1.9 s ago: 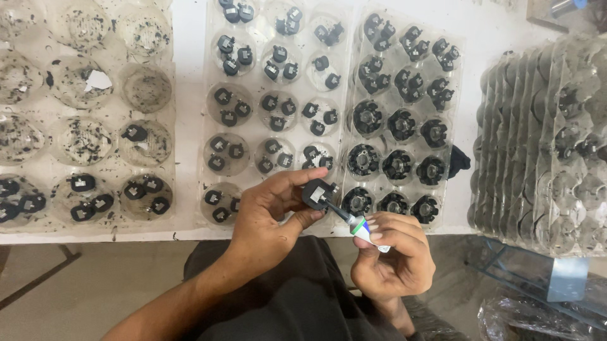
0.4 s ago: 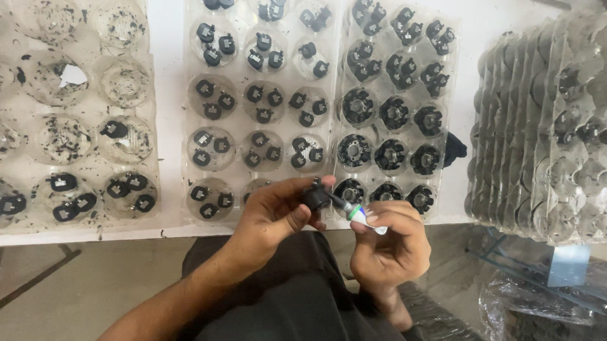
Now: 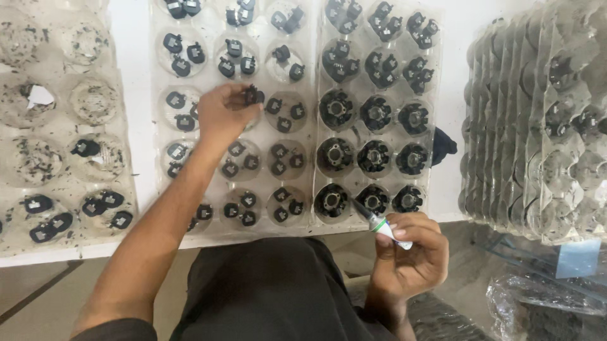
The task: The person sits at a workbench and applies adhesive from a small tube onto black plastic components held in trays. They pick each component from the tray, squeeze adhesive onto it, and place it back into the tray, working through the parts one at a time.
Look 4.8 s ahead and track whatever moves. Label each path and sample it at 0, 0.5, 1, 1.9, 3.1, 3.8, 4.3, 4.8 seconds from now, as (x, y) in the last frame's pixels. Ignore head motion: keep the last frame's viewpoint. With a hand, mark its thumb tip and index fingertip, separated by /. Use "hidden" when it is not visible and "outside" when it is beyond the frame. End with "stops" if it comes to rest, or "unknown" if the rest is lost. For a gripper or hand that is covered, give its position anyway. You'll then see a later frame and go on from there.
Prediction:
small white adhesive tube with black nozzle: (381, 225) (400, 220) (421, 211) (358, 197) (308, 248) (307, 252) (323, 252) (314, 243)
black plastic component with white label: (251, 97) (268, 73) (271, 72) (279, 71) stops
black plastic component with white label: (281, 54) (281, 54) (284, 52) (289, 150) (258, 220) (256, 215) (273, 226) (275, 225)
left hand: (260, 105)/(250, 86) (278, 81)/(261, 74) (280, 58)/(273, 46) (283, 167)/(275, 147) (267, 230)/(268, 193) (268, 232)/(264, 193) (277, 239)/(287, 207) (278, 238)/(292, 209)
right hand: (379, 227)/(397, 235) (397, 223)/(415, 220) (417, 215)/(434, 212) (351, 207)/(368, 204) (313, 245)/(326, 256) (309, 246)/(323, 257) (321, 251)/(341, 257) (315, 238)/(331, 248)

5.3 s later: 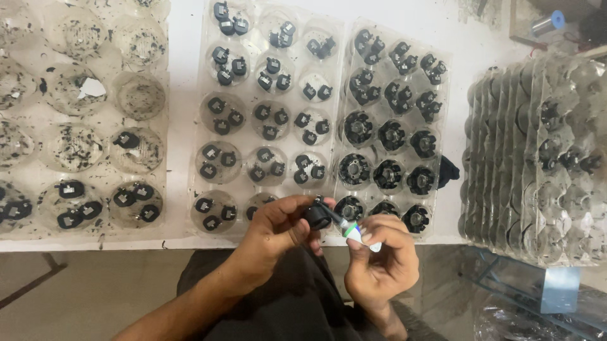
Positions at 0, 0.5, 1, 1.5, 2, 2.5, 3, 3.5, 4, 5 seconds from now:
small white adhesive tube with black nozzle: (353, 232) (389, 227) (390, 224) (394, 221) (386, 225) (389, 215) (342, 224) (322, 234) (325, 233) (337, 235)
black plastic component with white label: (317, 215) (297, 92) (307, 78) (309, 76) (310, 75) stops
black plastic component with white label: (324, 92) (324, 92) (324, 92) (324, 92) (326, 93) (301, 111) (283, 179) (286, 202) (286, 204) (305, 218)
left hand: (311, 223)/(327, 204) (302, 102)/(295, 85) (301, 79)/(306, 72) (315, 97)/(318, 84) (314, 95)/(315, 87) (297, 125)/(293, 108) (281, 195)/(282, 166) (288, 215)/(292, 184) (293, 220)/(297, 185) (305, 232)/(315, 203)
right hand: (351, 229)/(369, 233) (385, 232)/(405, 232) (386, 230)/(403, 226) (390, 227)/(407, 223) (382, 231)/(401, 228) (380, 223)/(396, 222) (334, 230)/(355, 238) (323, 234)/(333, 245) (328, 231)/(337, 242) (340, 234)/(351, 245)

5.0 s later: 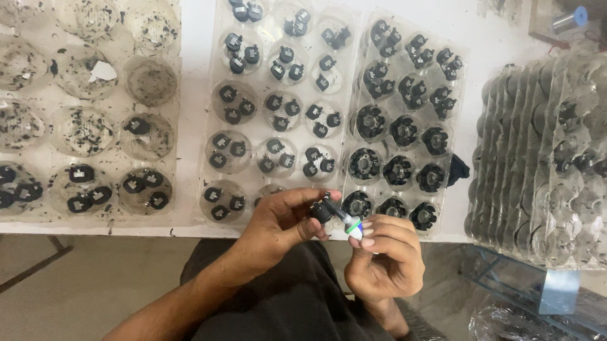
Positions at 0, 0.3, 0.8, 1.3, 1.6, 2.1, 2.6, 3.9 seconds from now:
small white adhesive tube with black nozzle: (354, 227) (355, 227) (357, 227) (412, 228) (436, 229) (459, 216) (440, 207) (408, 334)
black plastic component with white label: (322, 209) (323, 209) (326, 210) (316, 103) (331, 79) (337, 79) stops
left hand: (320, 223)/(330, 195) (319, 222)/(331, 197) (313, 215)/(334, 199) (318, 114)/(314, 96) (326, 88)/(327, 74) (325, 90)/(326, 71) (300, 184)/(290, 168) (306, 278)/(305, 265)
right hand: (356, 227)/(368, 239) (357, 227)/(367, 239) (357, 224)/(370, 233) (406, 231)/(423, 235) (428, 232)/(446, 234) (453, 219)/(470, 220) (437, 212)/(450, 210) (407, 335)/(421, 339)

